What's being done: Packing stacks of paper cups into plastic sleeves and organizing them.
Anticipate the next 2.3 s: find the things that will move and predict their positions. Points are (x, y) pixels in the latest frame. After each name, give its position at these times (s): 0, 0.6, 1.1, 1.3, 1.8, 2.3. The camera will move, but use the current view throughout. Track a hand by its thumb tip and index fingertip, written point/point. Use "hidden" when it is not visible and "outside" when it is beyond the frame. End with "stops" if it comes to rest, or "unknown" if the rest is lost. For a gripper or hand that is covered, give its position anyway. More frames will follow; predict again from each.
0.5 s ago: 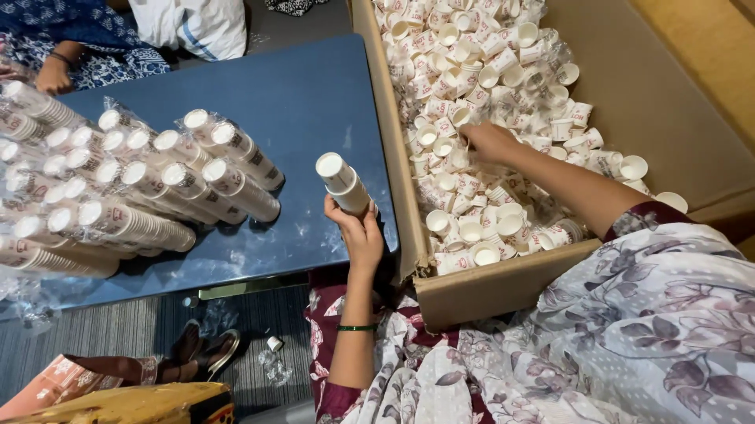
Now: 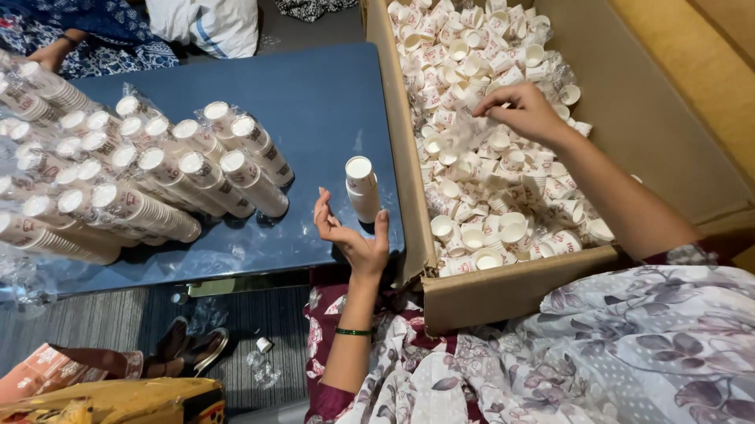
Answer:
stack of white paper cups: (362, 190) (362, 190) (362, 190) (362, 190) (362, 190) (331, 207)
clear plastic sleeve: (464, 133) (433, 187) (348, 168) (341, 157) (350, 166) (339, 206)
left hand: (382, 209)/(329, 203) (429, 185)/(424, 137) (358, 182)/(327, 164) (349, 178)/(337, 167) (354, 208)/(348, 193) (361, 214)/(355, 200)
right hand: (490, 114)/(478, 114) (451, 174)/(445, 162) (384, 125)/(382, 131) (373, 126)/(372, 130) (375, 176)/(372, 164) (360, 169)/(365, 173)

